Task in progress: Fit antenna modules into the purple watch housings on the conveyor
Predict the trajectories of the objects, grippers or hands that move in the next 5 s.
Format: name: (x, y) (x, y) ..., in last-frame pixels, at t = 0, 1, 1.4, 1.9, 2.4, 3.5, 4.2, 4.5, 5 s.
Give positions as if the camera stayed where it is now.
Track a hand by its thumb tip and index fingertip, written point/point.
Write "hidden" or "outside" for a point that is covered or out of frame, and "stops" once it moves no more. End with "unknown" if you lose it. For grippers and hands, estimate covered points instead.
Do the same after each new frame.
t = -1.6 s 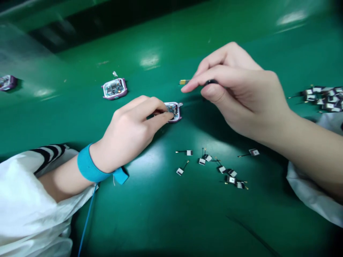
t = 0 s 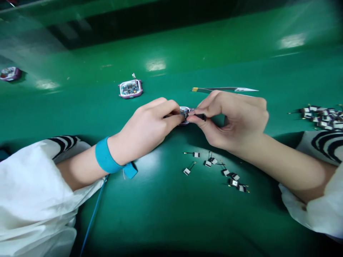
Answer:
purple watch housing: (183, 116) (192, 118) (196, 124) (195, 133) (194, 124) (159, 100) (79, 64) stops
purple watch housing: (131, 89) (131, 89) (131, 89) (131, 89) (131, 89) hidden (152, 93) (179, 116) (184, 113)
small black screwdriver: (199, 116) hidden hidden hidden hidden hidden hidden hidden (217, 104)
small square antenna module with lead: (196, 154) (196, 154) (196, 154) (196, 154) (196, 154) (196, 154) (196, 154) (188, 150) (173, 143)
left hand: (180, 119)/(181, 121) (187, 130)/(202, 74) (190, 137)/(203, 80) (193, 142)/(201, 88) (194, 137)/(197, 85) (165, 110)/(148, 56) (186, 142)/(180, 138) (189, 150)/(189, 152) (173, 150)/(181, 140)
right hand: (189, 119)/(206, 124) (202, 113)/(196, 116) (201, 115)/(200, 118) (203, 120)/(192, 121) (198, 109)/(195, 113) (164, 78)/(155, 86) (161, 103)/(143, 61) (186, 127)/(178, 100) (192, 123)/(190, 93)

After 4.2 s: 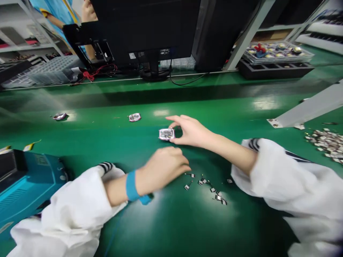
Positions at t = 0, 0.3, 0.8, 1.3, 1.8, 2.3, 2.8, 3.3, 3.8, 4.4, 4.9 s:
purple watch housing: (167, 134) (182, 149) (185, 147) (184, 148) (187, 146) stops
small square antenna module with lead: (192, 176) (187, 171) (178, 164) hidden hidden hidden hidden hidden hidden hidden hidden
left hand: (185, 162)/(182, 160) (188, 170)/(188, 173) (178, 168)/(183, 162) (182, 157)/(184, 155) (186, 148)/(188, 149) (186, 148)/(188, 148) (185, 149)/(185, 149) stops
right hand: (172, 140)/(165, 120) (186, 155)/(181, 139) (189, 153)/(187, 136) (189, 154)/(187, 137) (188, 153)/(186, 138) (188, 153)/(187, 138) (188, 153)/(187, 140) (188, 154)/(188, 140) (188, 154)/(188, 140) (188, 153)/(188, 141) (193, 145)/(189, 138)

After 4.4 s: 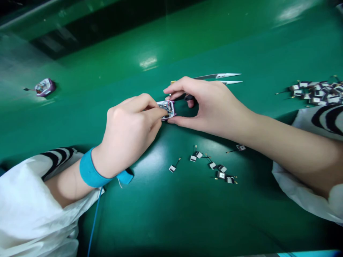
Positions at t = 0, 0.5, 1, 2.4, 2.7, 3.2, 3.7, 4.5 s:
small black screwdriver: (188, 97) (190, 95) (181, 92) (186, 99) (183, 101) (178, 105) (176, 109) (194, 92)
left hand: (160, 115)/(163, 118) (160, 114)/(164, 117) (158, 114)/(159, 120) (160, 116)/(160, 117) (160, 116)/(159, 118) (160, 116)/(158, 120) (160, 117)/(157, 121) (164, 118)/(171, 117)
right hand: (170, 122)/(166, 99) (174, 106)/(166, 92) (172, 100)/(172, 99) (173, 110)/(192, 107) (172, 110)/(189, 109) (173, 108)/(185, 113) (174, 110)/(182, 118) (182, 108)/(196, 100)

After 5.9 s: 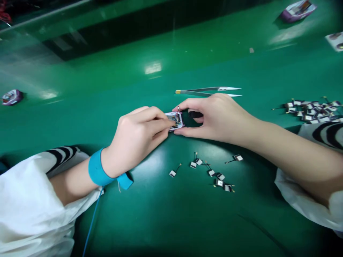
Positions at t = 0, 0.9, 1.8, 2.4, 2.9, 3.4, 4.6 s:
small black screwdriver: (195, 114) (194, 114) (194, 114) (199, 107) (190, 113) (184, 121) (193, 111)
left hand: (170, 128)/(175, 127) (171, 124)/(175, 125) (171, 124)/(175, 125) (168, 125)/(171, 128) (169, 125)/(166, 131) (168, 125)/(165, 132) (169, 125)/(168, 130)
right hand: (175, 132)/(175, 115) (176, 130)/(176, 115) (176, 130)/(176, 115) (193, 109)/(187, 111) (184, 116)/(193, 119) (183, 120)/(189, 129) (183, 115)/(204, 118)

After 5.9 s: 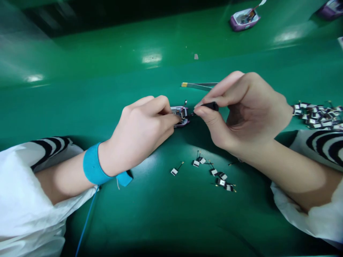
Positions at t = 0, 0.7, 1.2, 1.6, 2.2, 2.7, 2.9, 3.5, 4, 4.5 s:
small black screwdriver: (206, 108) (220, 102) (222, 103) (219, 105) (203, 114) (198, 115) (194, 120) (229, 95) (216, 106) (213, 107)
left hand: (175, 119)/(172, 127) (179, 123)/(184, 121) (181, 122)/(185, 120) (180, 122)/(184, 120) (177, 123)/(178, 124) (176, 122)/(176, 123) (176, 122)/(172, 125) (176, 121)/(182, 120) stops
right hand: (191, 116)/(218, 120) (215, 98)/(229, 108) (218, 96)/(236, 109) (215, 100)/(234, 113) (191, 114)/(212, 120) (194, 112)/(213, 123) (192, 114)/(208, 126) (224, 91)/(250, 104) (209, 103)/(226, 111) (205, 106)/(223, 112)

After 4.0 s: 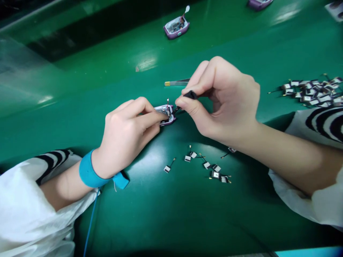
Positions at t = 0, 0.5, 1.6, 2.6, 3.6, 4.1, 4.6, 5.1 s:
purple watch housing: (165, 115) (164, 115) (164, 116) (163, 115) (186, 127) (188, 130) (186, 122) (186, 121)
small black screwdriver: (185, 100) (183, 101) (173, 111) (184, 97) hidden hidden hidden hidden
left hand: (160, 120)/(168, 119) (163, 120)/(168, 119) (162, 121)/(161, 122) (157, 120)/(158, 119) (181, 139)/(190, 86) (178, 143)/(189, 89) (178, 138)/(180, 85) (179, 139)/(173, 92)
right hand: (176, 99)/(197, 104) (174, 102)/(194, 105) (172, 108)/(185, 117) (179, 94)/(197, 100) (196, 122)/(192, 124) (192, 118)/(197, 124) (196, 111)/(187, 114) (186, 108)/(186, 115)

